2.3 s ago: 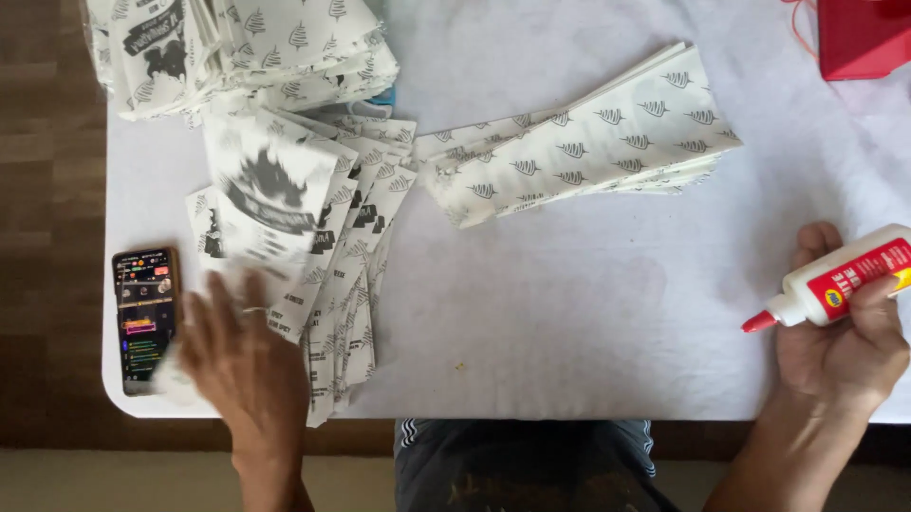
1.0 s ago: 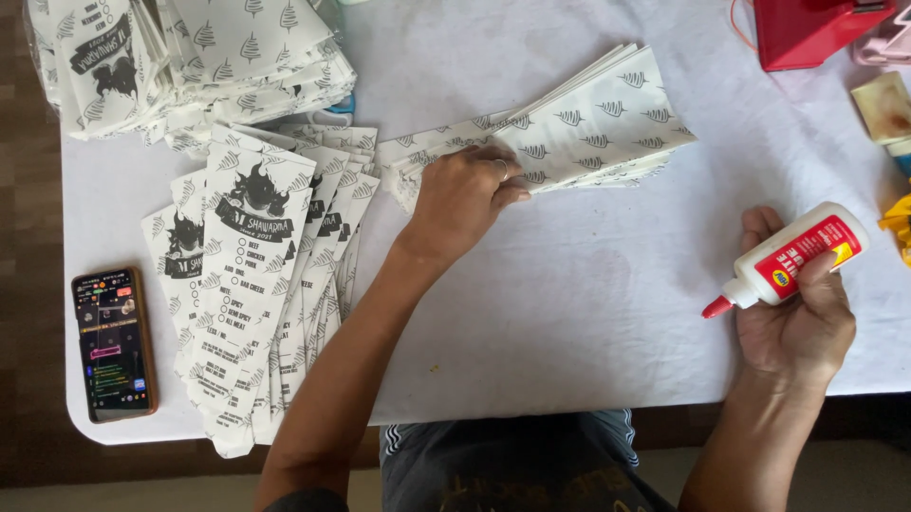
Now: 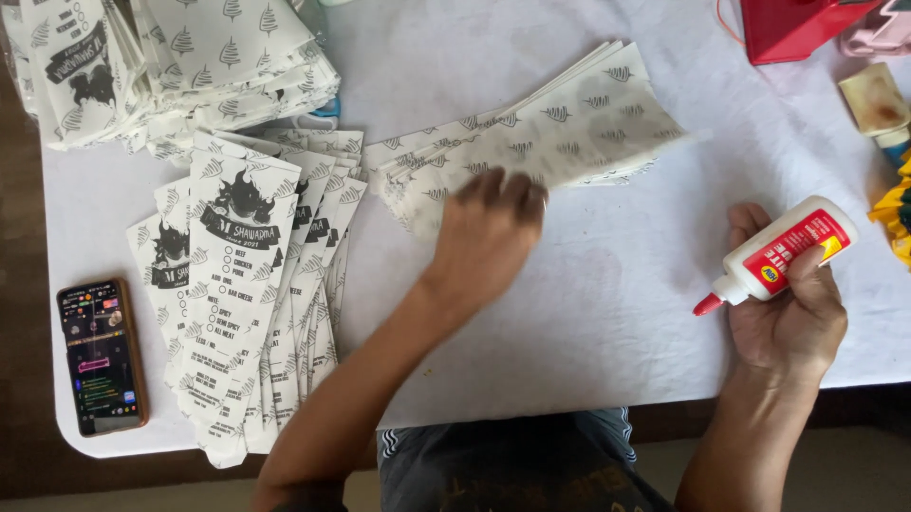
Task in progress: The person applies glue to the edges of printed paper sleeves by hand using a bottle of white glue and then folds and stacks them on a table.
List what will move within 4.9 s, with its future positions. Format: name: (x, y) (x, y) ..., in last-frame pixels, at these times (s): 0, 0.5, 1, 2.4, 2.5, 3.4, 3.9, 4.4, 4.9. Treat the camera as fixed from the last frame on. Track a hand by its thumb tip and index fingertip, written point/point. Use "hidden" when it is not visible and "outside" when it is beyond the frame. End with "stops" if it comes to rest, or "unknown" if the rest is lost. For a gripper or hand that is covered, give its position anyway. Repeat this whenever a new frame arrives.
white glue bottle with red nozzle: (786, 252) (785, 254) (786, 255) (685, 292) (666, 289) (782, 272) (578, 298) (621, 283) (706, 310)
printed paper sleeve: (548, 149) (570, 250) (570, 249) (567, 241) (566, 241) (567, 246) (569, 248) stops
left hand: (495, 203)/(521, 206) (541, 295)/(526, 293) (508, 286)/(522, 293) (522, 263)/(525, 270) (520, 264)/(524, 269) (519, 267)/(521, 272) (517, 245)/(519, 253) (522, 275)/(538, 266) (507, 328)/(531, 307)
right hand: (817, 252)/(790, 207) (818, 251)/(786, 217) (823, 254)/(784, 213) (670, 304)/(699, 301) (645, 301)/(681, 296) (767, 271)/(807, 291) (563, 320)/(596, 292) (628, 283)/(638, 306) (719, 310)/(718, 262)

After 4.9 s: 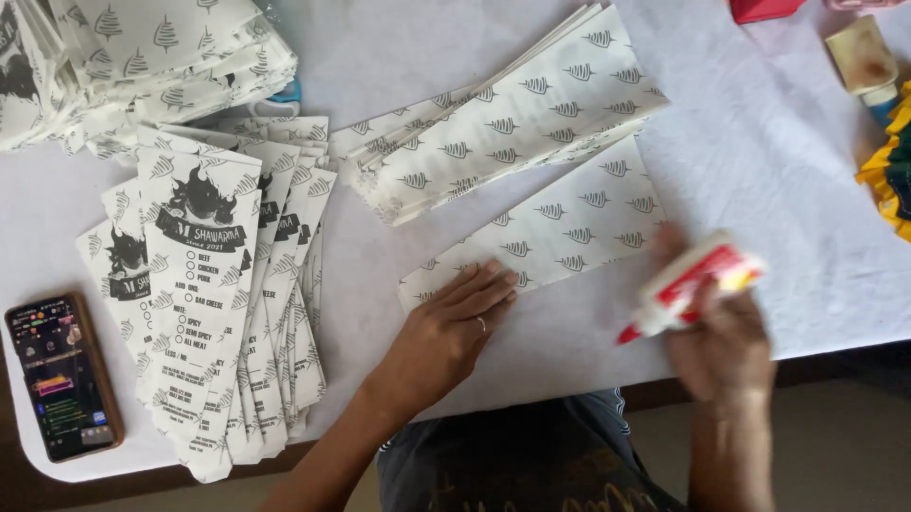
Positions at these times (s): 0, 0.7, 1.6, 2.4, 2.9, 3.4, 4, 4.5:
white glue bottle with red nozzle: (695, 284) (732, 259) (775, 253) (769, 247) stops
printed paper sleeve: (548, 235) (555, 237) (127, 256) (163, 308) stops
left hand: (493, 317)/(516, 294) (440, 311)/(427, 331) (82, 361)/(102, 322) (468, 179)/(451, 164) (474, 178)/(459, 169) (467, 170)/(458, 175) (485, 177)/(457, 177) (467, 166)/(461, 180)
right hand: (708, 284)/(706, 235) (752, 258)/(732, 213) (799, 256)/(767, 220) (794, 250)/(763, 210) (794, 248)/(765, 208) (794, 249)/(762, 211) (793, 251)/(761, 213) (788, 254)/(771, 206)

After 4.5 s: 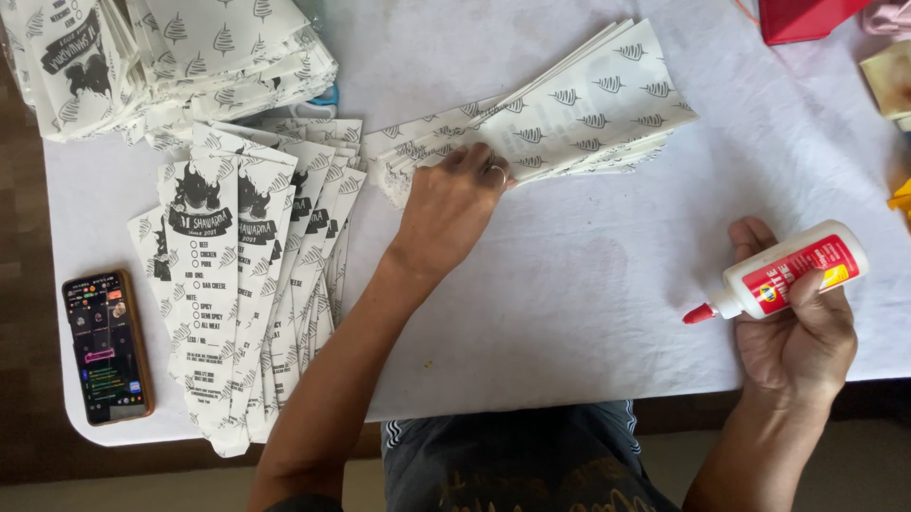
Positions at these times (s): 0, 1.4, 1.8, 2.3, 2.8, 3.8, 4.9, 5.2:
white glue bottle with red nozzle: (790, 270) (801, 270) (692, 267) (855, 263) (772, 256) (636, 277) (789, 266) (810, 266)
printed paper sleeve: (549, 122) (584, 232) (582, 230) (583, 233) (583, 230) (584, 230) (599, 235) (536, 243)
left hand: (493, 175)/(486, 187) (506, 260)/(508, 276) (509, 255)/(503, 266) (509, 254)/(502, 256) (508, 249)/(502, 252) (500, 309)/(517, 285) (536, 279)/(506, 232) (355, 291)/(401, 270)
right hand: (812, 276)/(798, 228) (784, 267)/(805, 247) (666, 276)/(704, 269) (833, 259)/(891, 261) (750, 258)/(786, 263) (637, 287)/(644, 248) (806, 276)/(793, 233) (837, 268)/(805, 228)

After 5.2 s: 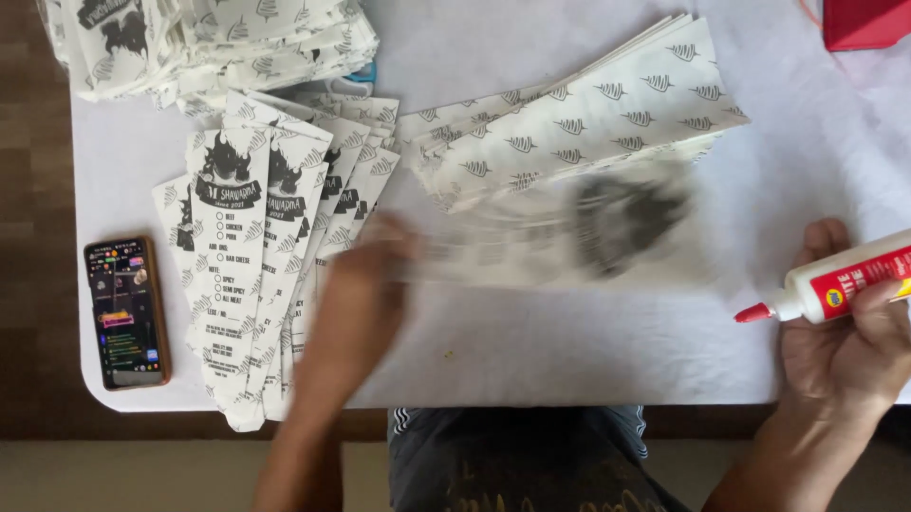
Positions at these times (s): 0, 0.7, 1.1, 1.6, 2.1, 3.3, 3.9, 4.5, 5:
printed paper sleeve: (569, 235) (274, 259) stops
printed paper sleeve: (587, 114) (587, 114) (590, 112) (590, 111) (591, 107) (597, 106) (596, 123) (622, 215) (623, 216)
left hand: (379, 271)/(428, 253) (423, 212)/(409, 183) (523, 167)/(511, 154) (482, 166)/(505, 172) (475, 169)/(502, 184) (506, 173)/(519, 185) (498, 208)/(523, 213) (539, 275)/(542, 279) (522, 271)/(551, 268)
right hand: (884, 281)/(847, 239) (875, 281)/(865, 236) (881, 279)/(851, 235) (875, 284)/(851, 235) (877, 282)/(845, 235) (877, 281)/(866, 233) stops

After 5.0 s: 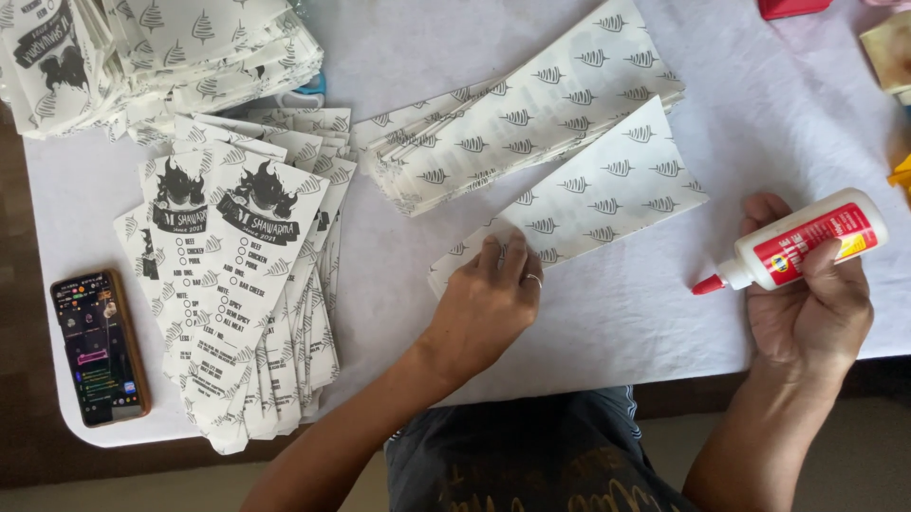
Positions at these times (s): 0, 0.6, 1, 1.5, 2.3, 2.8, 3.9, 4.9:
white glue bottle with red nozzle: (803, 242) (807, 241) (833, 249) (671, 251) (843, 205) (666, 242) (734, 242) (797, 236)
printed paper sleeve: (584, 202) (585, 202) (584, 202) (577, 202) (585, 201) (575, 198) (589, 205) (184, 212)
left hand: (493, 266)/(521, 260) (530, 266)/(504, 282) (481, 269)/(501, 275) (508, 249)/(497, 264) (507, 244)/(503, 253) (504, 237)/(502, 243) (521, 278)/(516, 288) (103, 398)/(58, 279)
right hand: (830, 242)/(820, 196) (843, 246)/(825, 210) (873, 254)/(867, 231) (648, 265)/(695, 259) (811, 205)/(880, 188) (649, 252)/(686, 242) (756, 238)/(763, 199) (827, 235)/(819, 197)

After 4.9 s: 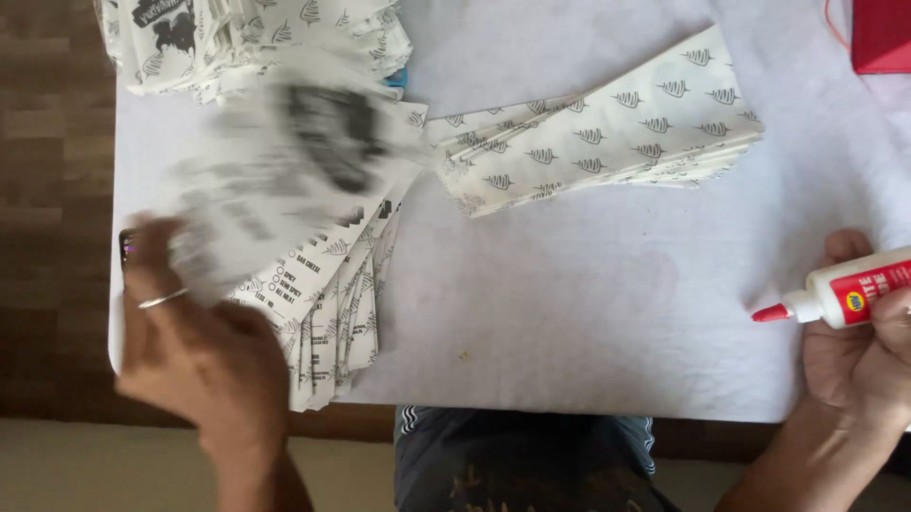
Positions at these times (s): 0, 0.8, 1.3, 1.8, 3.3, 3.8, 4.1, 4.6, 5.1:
white glue bottle with red nozzle: (863, 289) (887, 284) (885, 285) (883, 281) outside (748, 298) (807, 287) (901, 288) (679, 286)
printed paper sleeve: (278, 178) (271, 256) stops
printed paper sleeve: (605, 131) (611, 122) (610, 121) (644, 240) (644, 241) (638, 234) (634, 234) (634, 237) (642, 233)
left hand: (180, 341)/(165, 223) (568, 190)/(554, 177) (557, 165)/(559, 162) (576, 292)/(555, 307) (592, 268)/(601, 280) (606, 256)/(588, 261) (599, 251)/(602, 246) (602, 248)/(606, 235) (613, 241)/(591, 239)
right hand: (898, 291)/(891, 252) (909, 291)/(891, 244) outside/(906, 238) (910, 288)/(896, 238) outside (721, 308)/(761, 296) (768, 285)/(802, 294) (869, 284)/(888, 308) (657, 299)/(692, 285)

